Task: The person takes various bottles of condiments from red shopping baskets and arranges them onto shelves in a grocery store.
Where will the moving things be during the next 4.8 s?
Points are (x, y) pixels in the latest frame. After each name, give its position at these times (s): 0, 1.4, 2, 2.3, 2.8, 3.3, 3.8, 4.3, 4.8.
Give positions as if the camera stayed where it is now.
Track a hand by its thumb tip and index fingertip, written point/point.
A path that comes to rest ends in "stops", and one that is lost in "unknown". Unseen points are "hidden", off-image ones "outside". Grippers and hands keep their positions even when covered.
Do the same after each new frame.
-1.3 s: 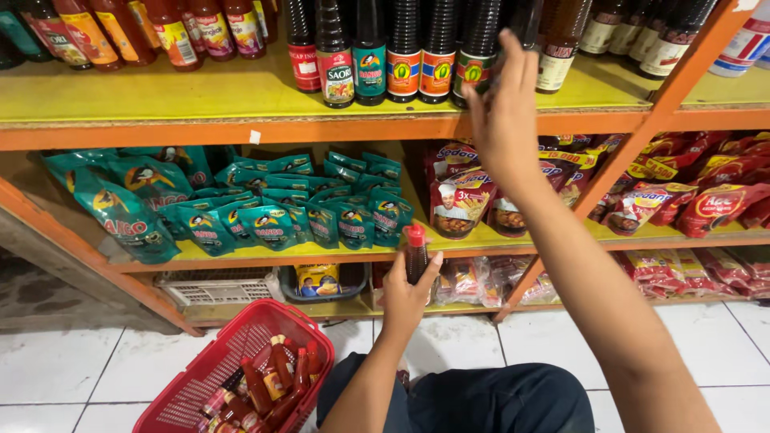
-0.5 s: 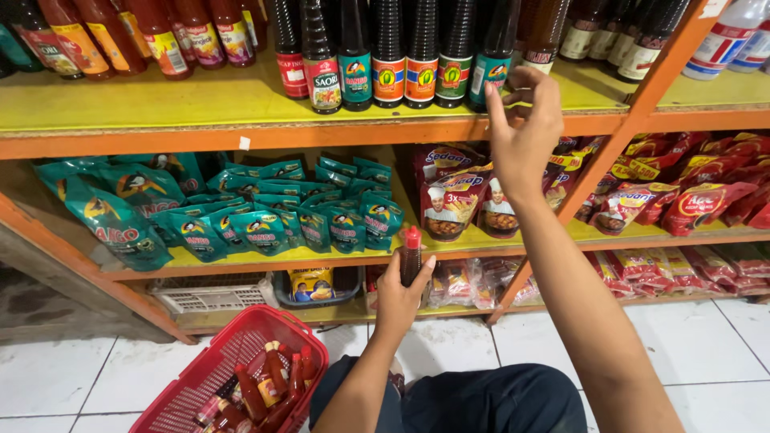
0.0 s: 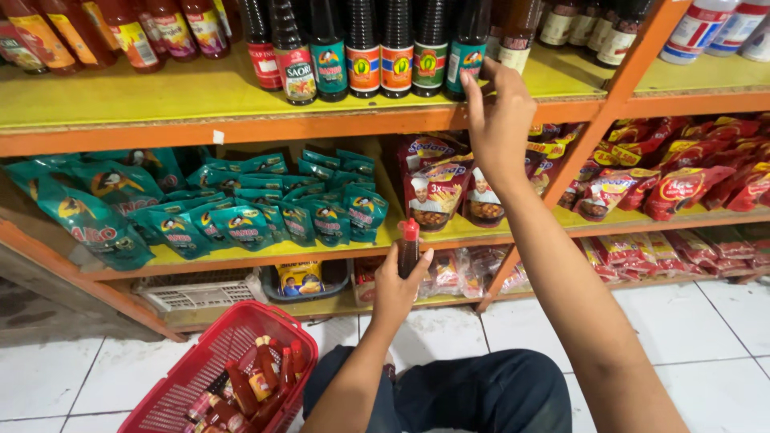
brown bottle with red cap and white label: (408, 249) (549, 38) (540, 41) (527, 77) hidden hidden hidden hidden hidden
red plastic shopping basket: (226, 379) (226, 379) (226, 379) (226, 379) (226, 379) (224, 385) (315, 368) (335, 362) (377, 363)
left hand: (430, 255)/(420, 244) (491, 172)/(516, 171) (471, 190)/(500, 200) (416, 226)/(446, 232) (264, 315)/(272, 307) (310, 326)/(299, 308) (350, 347)/(337, 317) (411, 378)/(413, 366) (458, 370)/(465, 364)
right hand: (466, 75)/(485, 61) (531, 77)/(548, 58) (526, 81)/(541, 58) (516, 100)/(527, 87) (319, 339)/(312, 319) (316, 406)/(318, 383) (379, 414)/(394, 405) (407, 377)/(407, 357) (454, 362)/(456, 348)

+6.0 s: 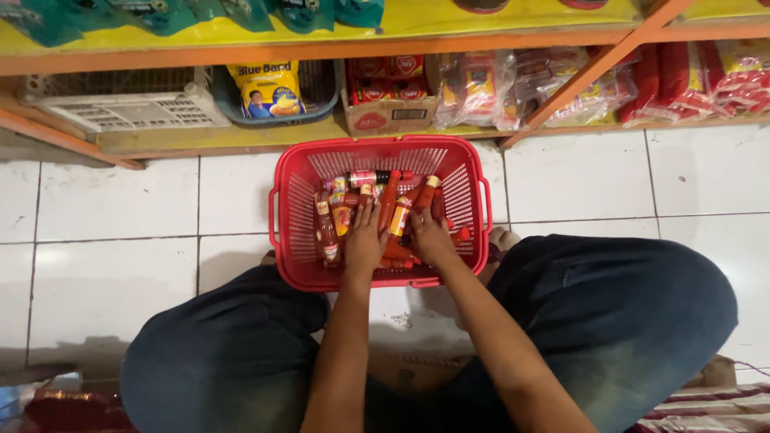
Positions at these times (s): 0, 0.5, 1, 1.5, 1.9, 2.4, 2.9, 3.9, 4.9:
dark Saori sauce bottle with red cap: (373, 177) (373, 177) (373, 177) (373, 177) (373, 177) (390, 184) (374, 202) (417, 174) (376, 12)
chili sauce bottle with cream cap and pink label: (366, 198) (366, 198) (366, 198) (368, 209) (333, 186) (356, 198) (340, 203) hidden (344, 259)
left hand: (389, 230)/(377, 201) (379, 234)/(369, 204) (381, 240)/(376, 205) (376, 228)/(357, 207) (343, 201)/(335, 191) (369, 216)/(346, 199) (357, 208)/(334, 204) (403, 165)/(415, 156) (313, 64)/outside
right hand: (413, 238)/(414, 212) (413, 241)/(415, 212) (413, 236)/(413, 211) (424, 215)/(424, 196) (423, 205)/(425, 190) (372, 214)/(365, 180) (379, 220)/(381, 193) (414, 205)/(456, 128) (322, 139)/(342, 60)

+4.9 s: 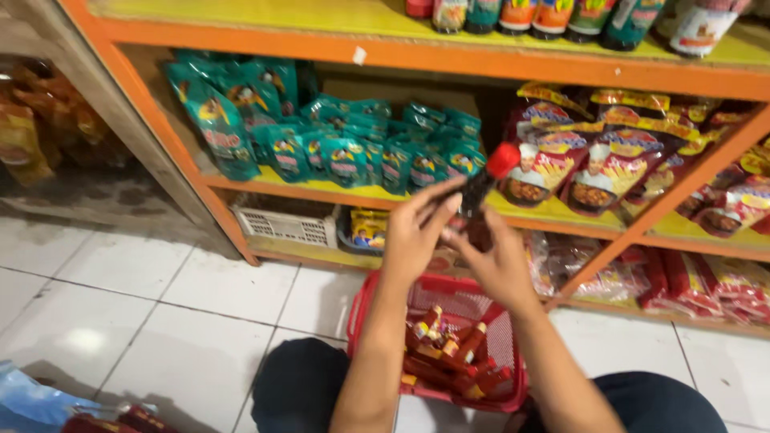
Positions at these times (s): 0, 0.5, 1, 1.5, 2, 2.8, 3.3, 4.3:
dark Saori sauce bottle with red cap: (475, 192) outside outside (404, 2) hidden hidden hidden hidden
left hand: (454, 204)/(458, 183) (404, 22)/outside (405, 15)/outside (409, 23)/outside (439, 255)/(439, 239) (418, 363)/(409, 335) (425, 355)/(406, 348) (417, 358)/(415, 343)
right hand: (444, 233)/(458, 206) (405, 48)/outside (439, 66)/(442, 21) (446, 69)/(443, 25) (466, 240)/(468, 222) (443, 406)/(449, 374) (443, 401)/(449, 372) (440, 359)/(439, 350)

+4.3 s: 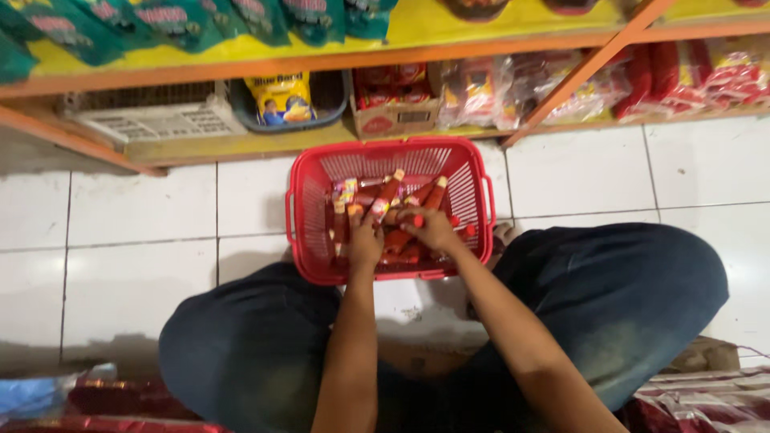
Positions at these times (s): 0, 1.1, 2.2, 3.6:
red sauce bottle with red cap: (410, 225) (445, 181) (440, 169) (440, 169)
orange-red sauce bottle with red cap and yellow label: hidden (383, 262) (383, 262) (410, 195)
left hand: (380, 227)/(374, 213) (374, 235)/(351, 214) (372, 220)/(361, 197) (421, 211)/(398, 175)
right hand: (402, 228)/(400, 218) (442, 183)/(449, 170) (394, 198)/(400, 190) (418, 182)/(425, 185)

